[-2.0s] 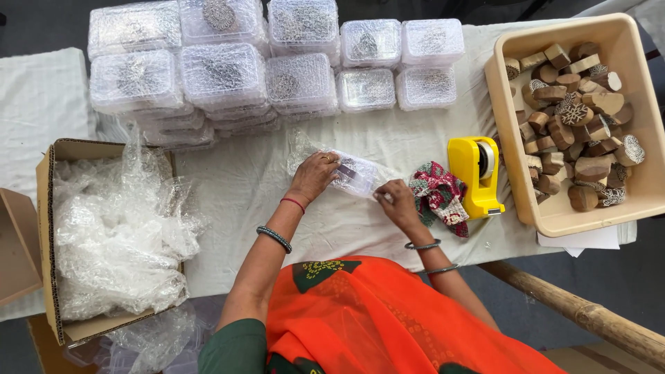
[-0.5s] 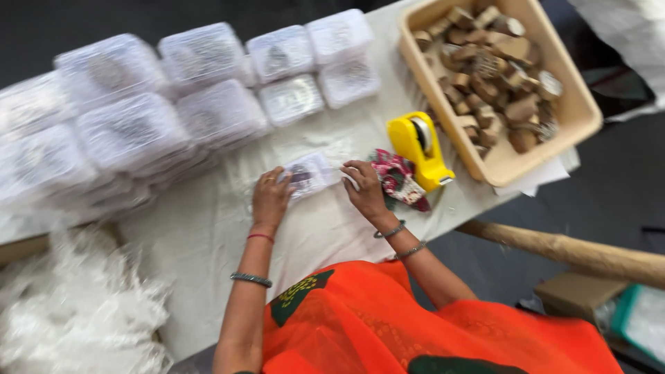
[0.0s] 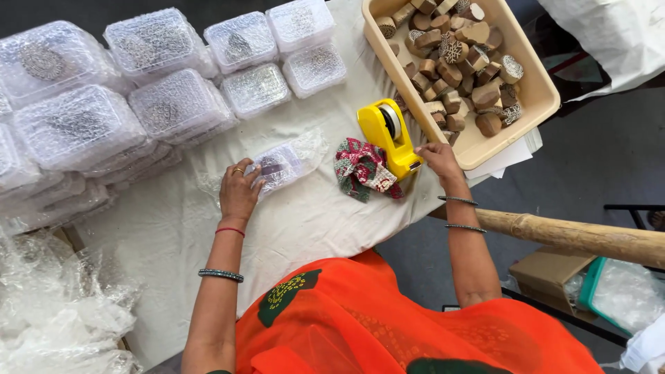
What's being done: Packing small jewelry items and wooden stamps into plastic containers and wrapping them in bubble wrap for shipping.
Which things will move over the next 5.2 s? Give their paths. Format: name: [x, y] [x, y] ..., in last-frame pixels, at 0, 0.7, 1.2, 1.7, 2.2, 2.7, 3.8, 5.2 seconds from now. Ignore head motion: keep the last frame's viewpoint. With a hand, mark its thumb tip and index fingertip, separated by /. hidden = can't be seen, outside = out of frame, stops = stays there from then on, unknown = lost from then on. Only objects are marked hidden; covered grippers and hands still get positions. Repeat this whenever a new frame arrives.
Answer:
left hand: [265, 185]/[261, 170] [262, 182]/[258, 167] [262, 183]/[259, 169] [261, 185]/[257, 173] [262, 188]/[258, 176] [261, 187]/[262, 162] [263, 182]/[261, 164] [252, 171]/[256, 160]
right hand: [418, 151]/[418, 152] [421, 165]/[422, 170] [429, 182]/[436, 183] [283, 165]/[285, 168] [267, 164]/[274, 163] [272, 164]/[280, 161] [270, 171]/[274, 177] [315, 177]/[323, 184]

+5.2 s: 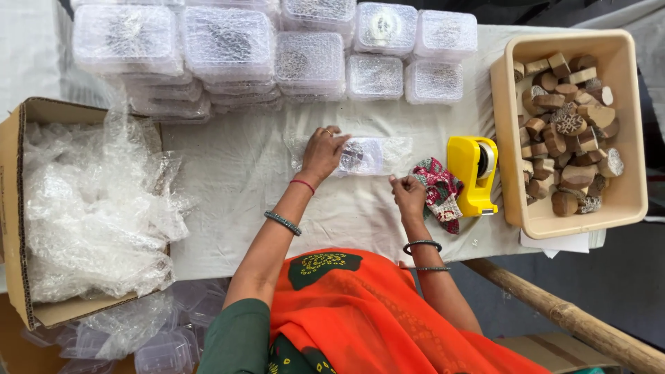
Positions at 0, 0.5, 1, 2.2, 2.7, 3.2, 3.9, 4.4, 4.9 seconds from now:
left hand: [341, 147]/[349, 138] [374, 183]/[381, 154] [369, 178]/[383, 152] [373, 177]/[381, 159] [373, 177]/[380, 161] [372, 175]/[379, 161] [371, 176]/[378, 156] [362, 175]/[363, 155] [363, 173]/[362, 158]
right hand: [391, 177]/[394, 187] [393, 177]/[389, 158] [403, 180]/[407, 162] [386, 167]/[389, 162] [386, 165]/[384, 157] [388, 163]/[400, 154] [380, 155]/[382, 152] [391, 163]/[385, 153] [374, 178]/[368, 164]

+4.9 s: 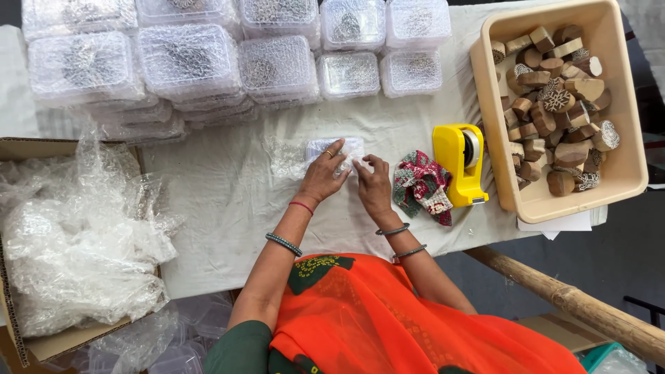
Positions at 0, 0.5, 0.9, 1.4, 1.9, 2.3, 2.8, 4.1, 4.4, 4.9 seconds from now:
left hand: [348, 170]/[346, 155] [344, 184]/[344, 163] [338, 181]/[346, 161] [338, 183]/[345, 163] [342, 183]/[347, 161] [340, 182]/[347, 160] [339, 183]/[346, 161] [333, 185]/[346, 162] stops
right hand: [359, 174]/[352, 160] [357, 173]/[347, 160] [354, 160]/[349, 150] [473, 178]/[475, 174] [477, 186]/[477, 187] [482, 202]/[481, 207] [474, 206]/[473, 209] [342, 150]/[352, 148] [357, 143]/[350, 143] [351, 150]/[346, 145]

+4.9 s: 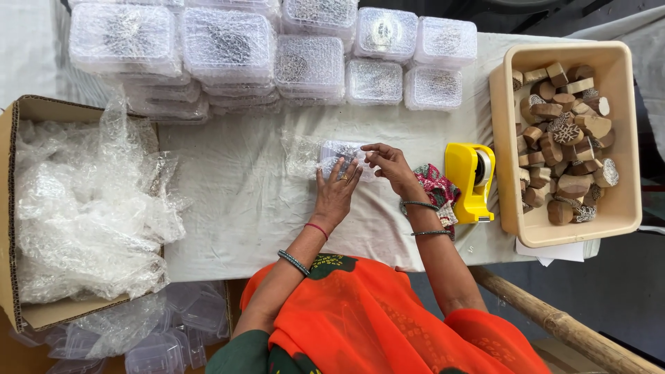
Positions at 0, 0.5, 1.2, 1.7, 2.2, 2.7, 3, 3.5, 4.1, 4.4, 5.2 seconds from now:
left hand: [343, 188]/[360, 167] [345, 188]/[361, 167] [346, 191]/[361, 169] [345, 191]/[360, 167] [345, 191]/[359, 168] [349, 177]/[350, 156] [283, 172]/[280, 161] [347, 183]/[359, 162] [345, 178]/[362, 164] stops
right hand: [368, 155]/[363, 149] [369, 156]/[363, 150] [378, 148]/[358, 148] [382, 114]/[367, 109] [359, 149]/[376, 127] [372, 159]/[370, 152] [366, 174]/[361, 168] [369, 190]/[362, 171] [485, 208]/[490, 203] [494, 208]/[493, 208] [492, 221]/[489, 226]

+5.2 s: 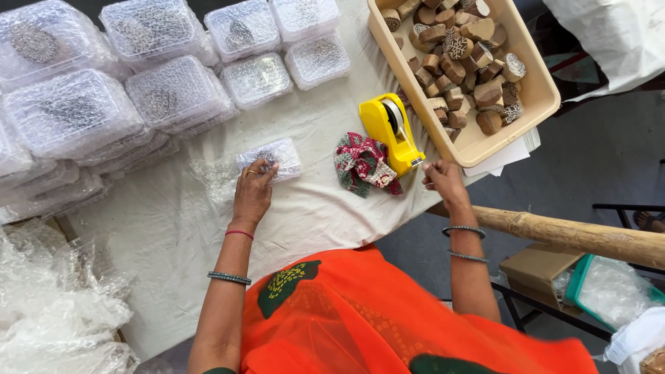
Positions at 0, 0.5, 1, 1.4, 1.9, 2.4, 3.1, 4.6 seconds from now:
small clear plastic container in bubble wrap: [269, 163] [272, 163] [271, 165] [273, 165] [273, 165] [272, 166] [258, 176] [266, 172]
left hand: [271, 186]/[278, 167] [274, 187]/[280, 167] [277, 183]/[281, 168] [276, 184]/[281, 169] [276, 184]/[277, 168] [275, 185]/[280, 165] [230, 214]/[196, 196] [232, 186]/[188, 170]
right hand: [424, 166]/[424, 172] [421, 169]/[422, 171] [334, 170]/[335, 174] [284, 160]/[288, 165] [286, 164]/[295, 161] [288, 175]/[305, 179] [249, 185]/[245, 170] [238, 185]/[236, 179]

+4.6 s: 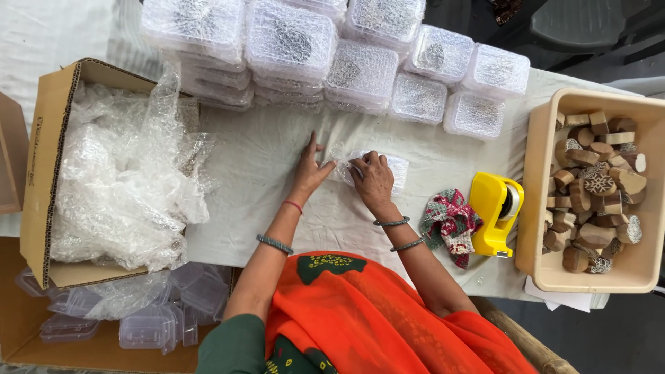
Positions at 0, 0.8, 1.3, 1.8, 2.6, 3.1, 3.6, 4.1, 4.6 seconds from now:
left hand: [336, 164]/[313, 129] [329, 163]/[326, 147] [335, 165]/[337, 155] [325, 158]/[334, 155] [338, 155]/[347, 150] [341, 152]/[346, 147] [352, 148]/[355, 151] [332, 158]/[335, 145] [352, 172]/[347, 154]
right hand: [350, 169]/[352, 163] [350, 168]/[352, 164] [349, 162]/[360, 152] [349, 161]/[350, 160] [361, 178]/[366, 151] [361, 179]/[350, 152] [360, 171]/[363, 146] [368, 159]/[370, 159] [369, 162]/[372, 157]

